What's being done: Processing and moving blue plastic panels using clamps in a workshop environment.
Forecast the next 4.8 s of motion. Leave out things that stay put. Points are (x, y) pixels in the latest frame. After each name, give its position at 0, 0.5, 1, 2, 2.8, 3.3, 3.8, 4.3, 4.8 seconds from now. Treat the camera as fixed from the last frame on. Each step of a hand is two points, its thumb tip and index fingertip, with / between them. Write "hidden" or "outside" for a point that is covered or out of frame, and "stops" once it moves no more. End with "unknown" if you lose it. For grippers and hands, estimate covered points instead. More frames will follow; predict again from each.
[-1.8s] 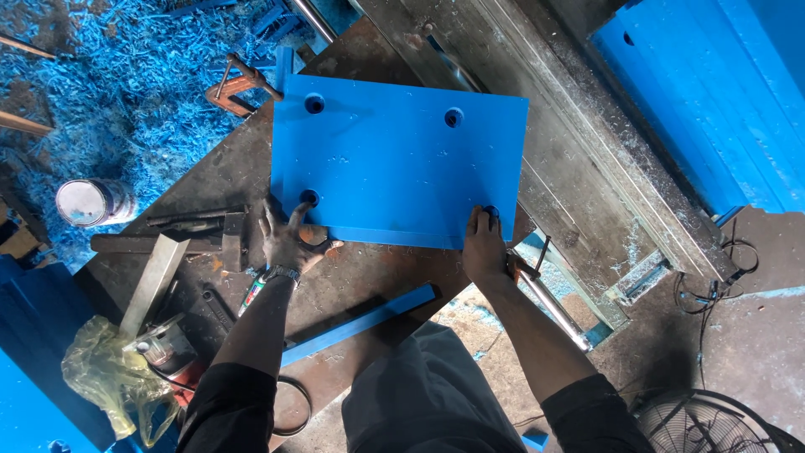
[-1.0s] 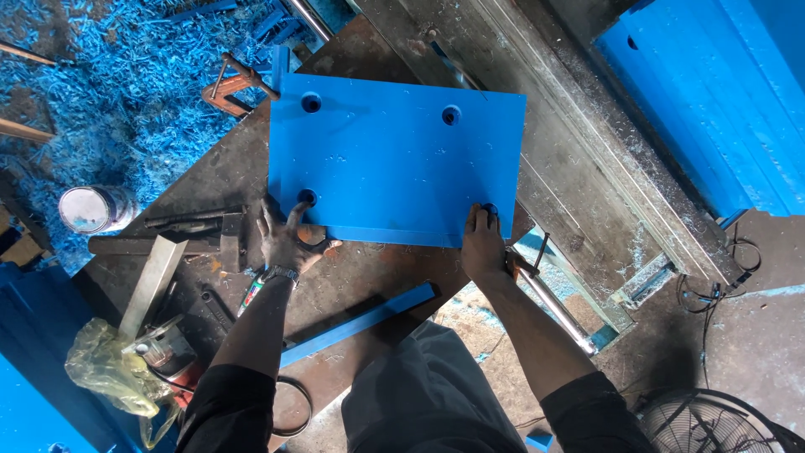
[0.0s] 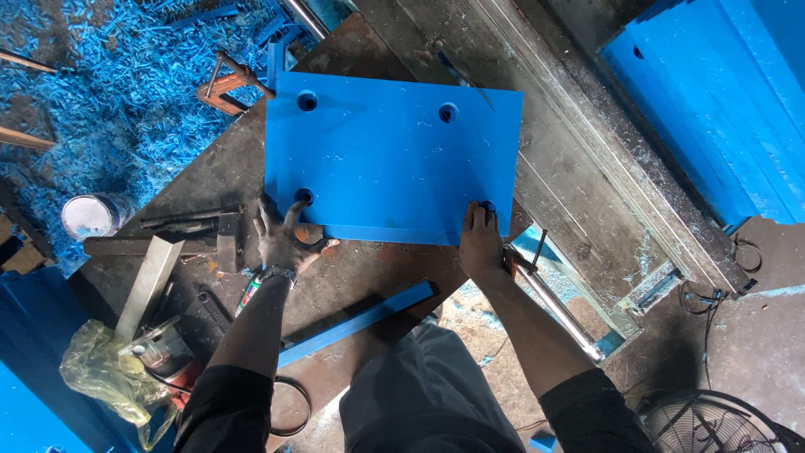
blue plastic panel with four holes: (392, 156) (391, 154) (388, 155) (380, 158) (382, 161) (374, 154) stops
long blue plastic strip: (353, 325) (353, 325) (353, 325) (353, 325) (341, 332) (545, 424) (653, 315) (673, 293) (671, 293)
rusty metal sliding saw table: (327, 277) (324, 275) (322, 274) (324, 294) (314, 293) stops
left hand: (339, 247)/(303, 201) (337, 246)/(301, 200) (335, 244)/(299, 199) (326, 249)/(291, 204) (324, 249)/(289, 202) (324, 245)/(285, 198) (326, 245)/(290, 197) stops
right hand: (469, 237)/(476, 201) (468, 237)/(475, 200) (465, 234)/(473, 199) (455, 235)/(464, 204) (355, 318)/(351, 301) (551, 441)/(553, 425) (630, 299)/(645, 305) (642, 277)/(662, 286) (638, 279)/(657, 282)

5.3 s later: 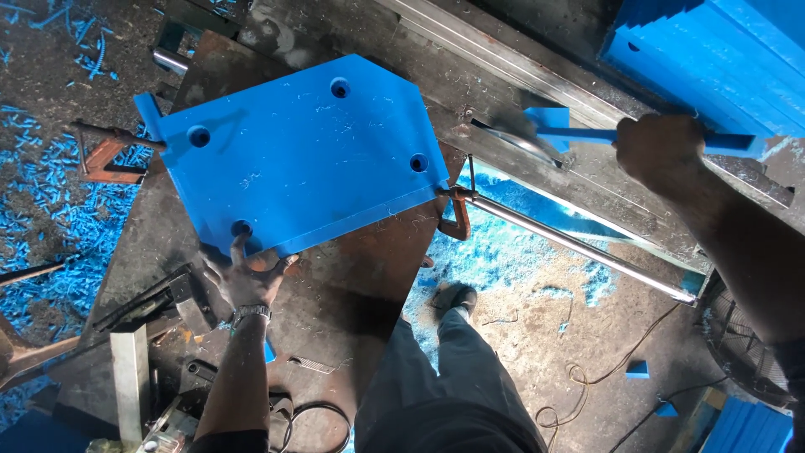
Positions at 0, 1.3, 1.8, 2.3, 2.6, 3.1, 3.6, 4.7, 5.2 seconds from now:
blue plastic panel with four holes: (302, 155) (287, 153) (311, 159) (311, 158) (318, 158) (312, 161) (313, 160) stops
long blue plastic strip: (648, 140) (691, 345) (373, 331) (371, 318) (367, 346) (344, 329) stops
rusty metal sliding saw table: (284, 305) (284, 305) (284, 305) (284, 305) (284, 305) (284, 305) (285, 294) (265, 284) (252, 283)
left hand: (296, 259)/(240, 230) (287, 258)/(227, 235) (298, 264)/(246, 236) (303, 262)/(251, 237) (312, 260)/(263, 237) (309, 263)/(260, 241) (305, 264)/(257, 238) (305, 257)/(260, 233) (305, 255)/(260, 230)
right hand: (615, 145)/(637, 141) (699, 356)/(701, 334) (400, 346)/(389, 328) (400, 325)/(389, 304) (403, 335)/(391, 324) (440, 300)/(438, 282) (394, 226)/(406, 173) (395, 217)/(404, 166) (395, 213)/(405, 163)

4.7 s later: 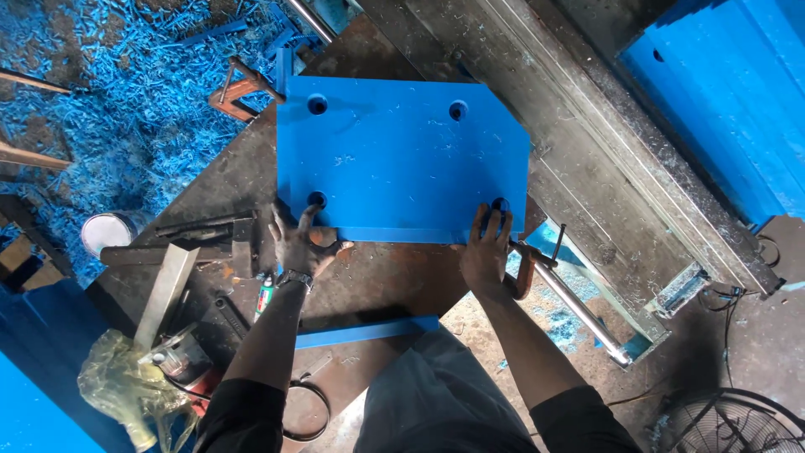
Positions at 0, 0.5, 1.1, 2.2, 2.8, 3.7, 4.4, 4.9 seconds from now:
blue plastic panel with four holes: (402, 156) (404, 154) (408, 144) (407, 133) (413, 147) (514, 190) outside outside
rusty metal sliding saw table: (337, 279) (329, 276) (296, 247) (234, 151) stops
left hand: (352, 247)/(319, 205) (353, 245)/(319, 201) (349, 231)/(318, 188) (343, 212)/(322, 183) (338, 217)/(323, 189) (301, 212)/(313, 199) outside/(541, 435) outside
right hand: (451, 248)/(485, 207) (452, 244)/(487, 204) (455, 235)/(487, 192) (566, 135)/(567, 146) (515, 190)/(536, 189) (712, 268)/(754, 203) outside outside

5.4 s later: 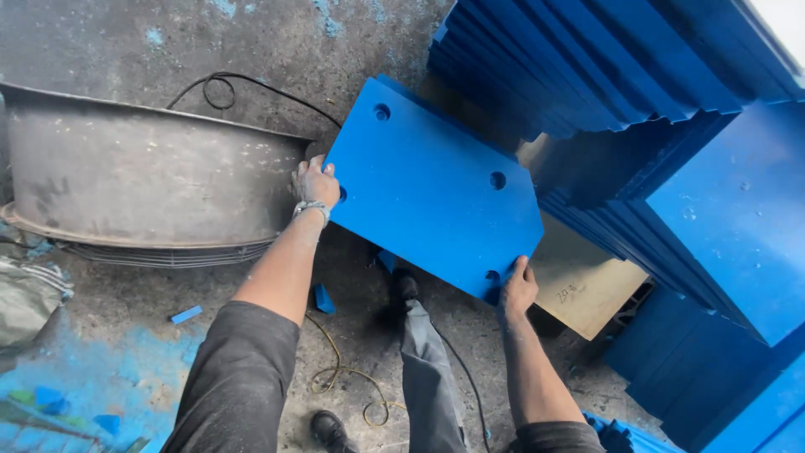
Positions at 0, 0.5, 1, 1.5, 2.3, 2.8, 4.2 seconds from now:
blue plastic panel with four holes: (431, 189) (349, 161) hidden hidden hidden hidden hidden
left hand: (329, 163)/(324, 160) (288, 402)/(287, 401) outside outside outside outside outside
right hand: (521, 257)/(515, 263) (412, 371)/(415, 375) (266, 439)/(281, 429) outside outside outside outside

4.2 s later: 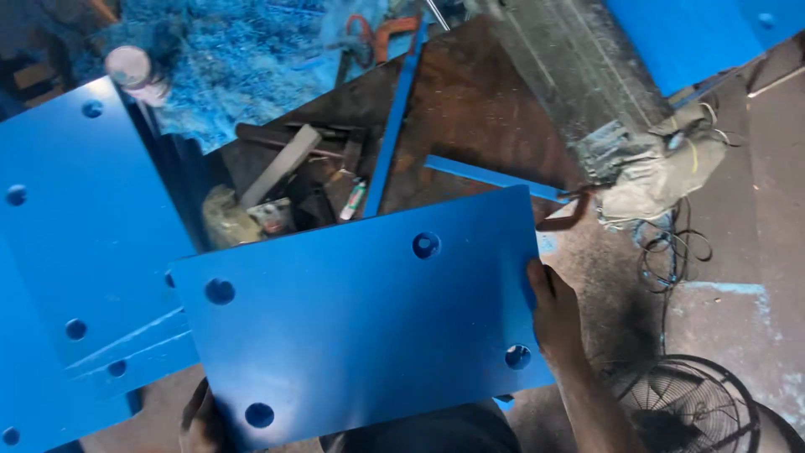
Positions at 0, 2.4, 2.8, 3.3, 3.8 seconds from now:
blue plastic panel with four holes: (365, 317) (782, 206) (780, 168) (727, 140) (577, 67)
left hand: (237, 393)/(233, 368) (654, 289)/(627, 241) (568, 212)/(551, 192) (501, 202)/(494, 205) (462, 116)/(451, 123)
right hand: (533, 262)/(521, 278) outside/(790, 205) outside/(792, 148) (789, 107)/(755, 106) (631, 46)/(616, 60)

